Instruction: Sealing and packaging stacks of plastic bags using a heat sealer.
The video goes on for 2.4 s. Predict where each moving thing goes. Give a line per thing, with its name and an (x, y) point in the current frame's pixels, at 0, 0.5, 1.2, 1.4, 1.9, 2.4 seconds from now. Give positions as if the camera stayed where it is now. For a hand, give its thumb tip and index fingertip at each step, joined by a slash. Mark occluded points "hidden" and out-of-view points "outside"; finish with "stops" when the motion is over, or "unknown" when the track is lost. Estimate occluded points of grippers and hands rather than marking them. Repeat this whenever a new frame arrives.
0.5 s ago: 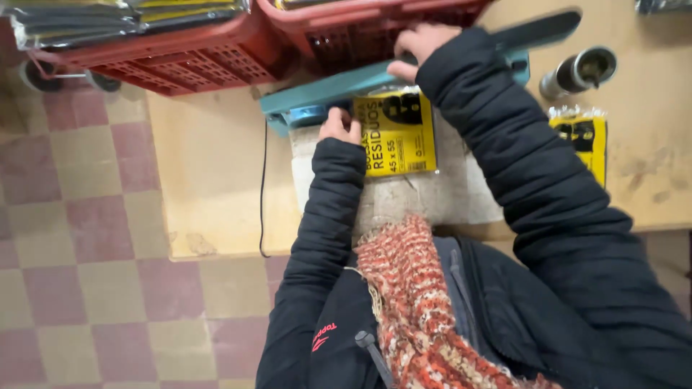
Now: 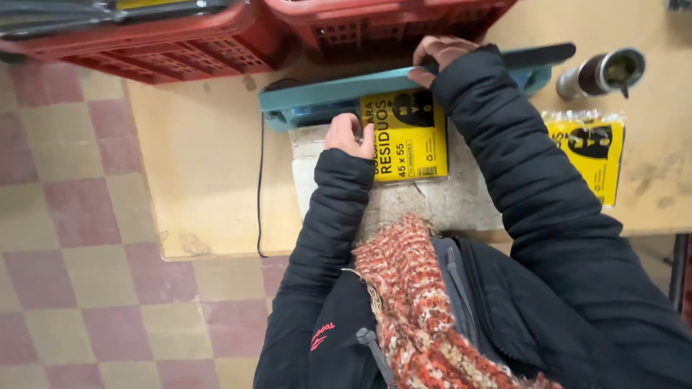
yellow pack of trash bags: (403, 136) (407, 131) (417, 131) (418, 152) (437, 196) (442, 216)
teal heat sealer arm: (411, 79) (409, 55) (427, 152) (454, 230) stops
left hand: (368, 126)/(356, 125) (382, 135)/(355, 116) (385, 126)/(371, 120) (386, 139)/(379, 137) (404, 189)/(401, 186) (406, 203)/(400, 203)
right hand: (413, 75)/(422, 61) (414, 70)/(424, 55) (432, 59)/(435, 46) (447, 92)/(446, 80) (464, 166)/(460, 162) (461, 176)/(465, 172)

